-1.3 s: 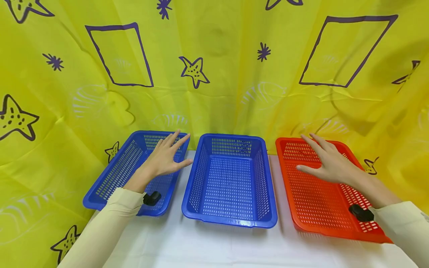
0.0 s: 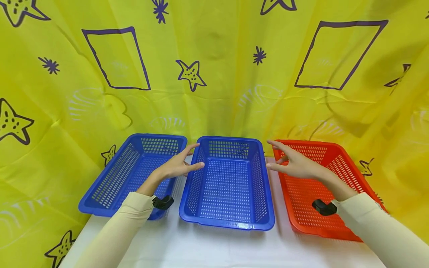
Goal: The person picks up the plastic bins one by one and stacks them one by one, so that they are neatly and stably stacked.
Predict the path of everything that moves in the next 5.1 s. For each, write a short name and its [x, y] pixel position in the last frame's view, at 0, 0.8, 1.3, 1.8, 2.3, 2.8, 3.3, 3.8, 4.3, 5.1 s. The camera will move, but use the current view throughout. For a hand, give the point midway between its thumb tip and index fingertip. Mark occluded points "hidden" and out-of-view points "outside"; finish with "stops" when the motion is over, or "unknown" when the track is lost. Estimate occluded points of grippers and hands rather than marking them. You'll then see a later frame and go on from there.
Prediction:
blue plastic basket: [227, 185] [227, 185] [227, 184] [227, 184] [227, 183] [227, 177] [224, 173] [199, 168] [165, 163] [130, 161]
left hand: [204, 154] [197, 165] [197, 167] [197, 168] [196, 166] [193, 159] [186, 151] [161, 148] [131, 144] [93, 143]
right hand: [271, 153] [264, 168] [265, 172] [265, 172] [266, 170] [270, 161] [270, 154] [247, 149] [215, 146] [176, 144]

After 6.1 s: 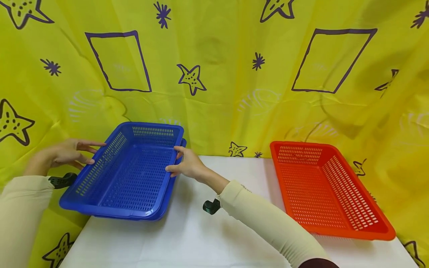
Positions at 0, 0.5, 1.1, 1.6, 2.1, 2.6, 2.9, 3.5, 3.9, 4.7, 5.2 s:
blue plastic basket: [133, 171] [137, 175] [139, 177] stops
blue plastic basket: [131, 218] [131, 218] [131, 218] [131, 218] [131, 218] [131, 218] [131, 218] [131, 218] [131, 218] [142, 181] [143, 181]
left hand: [105, 154] [108, 159] [111, 163] [111, 163] [111, 164] [113, 162] [112, 160] [112, 163] [111, 164] stops
right hand: [173, 158] [175, 161] [177, 163] [178, 164] [178, 164] [177, 163] [178, 163] [177, 165] [177, 166] stops

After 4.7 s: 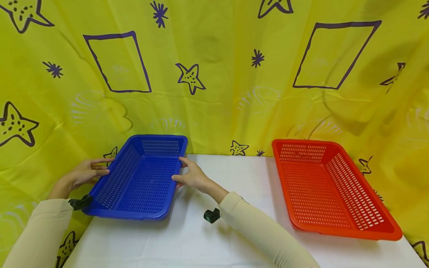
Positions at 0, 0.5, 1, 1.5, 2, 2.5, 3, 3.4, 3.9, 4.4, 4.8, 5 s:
blue plastic basket: [143, 178] [143, 178] [149, 179] [153, 180] [166, 180] [186, 182] [213, 184] [226, 184] stops
blue plastic basket: [143, 181] [143, 181] [149, 182] [153, 182] [166, 183] [186, 185] [212, 187] [226, 187] [227, 186] [228, 187] hidden hidden
left hand: [114, 166] [114, 166] [120, 168] [124, 169] [137, 171] [156, 173] [180, 173] [193, 172] [195, 171] [196, 162] [204, 144] [215, 139]
right hand: [178, 167] [179, 168] [186, 169] [190, 169] [204, 170] [226, 173] [251, 173] [263, 172] [265, 172] [268, 167] [276, 154] [281, 151]

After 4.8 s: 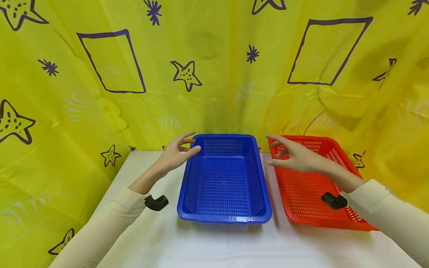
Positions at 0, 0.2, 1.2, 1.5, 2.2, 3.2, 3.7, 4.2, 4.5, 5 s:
left hand: [200, 140] [211, 136] [261, 140] [276, 142] [284, 147] [285, 165] stops
right hand: [271, 150] [276, 147] [331, 141] [349, 142] [359, 151] [358, 169] stops

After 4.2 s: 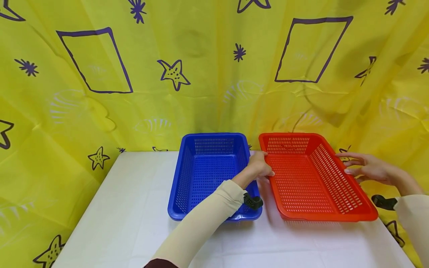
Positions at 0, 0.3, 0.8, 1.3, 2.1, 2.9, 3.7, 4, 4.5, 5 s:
red plastic basket: [308, 176] [308, 177] [308, 177] [308, 177] [309, 166] [308, 160] [272, 156] [257, 156] [232, 157] [219, 160]
left hand: [274, 165] [274, 165] [274, 165] [274, 165] [272, 151] [270, 143] [230, 140] [215, 141] [193, 143] [181, 146]
right hand: [344, 165] [343, 165] [343, 165] [344, 165] [348, 153] [351, 145] [316, 139] [299, 139] [277, 139] [263, 142]

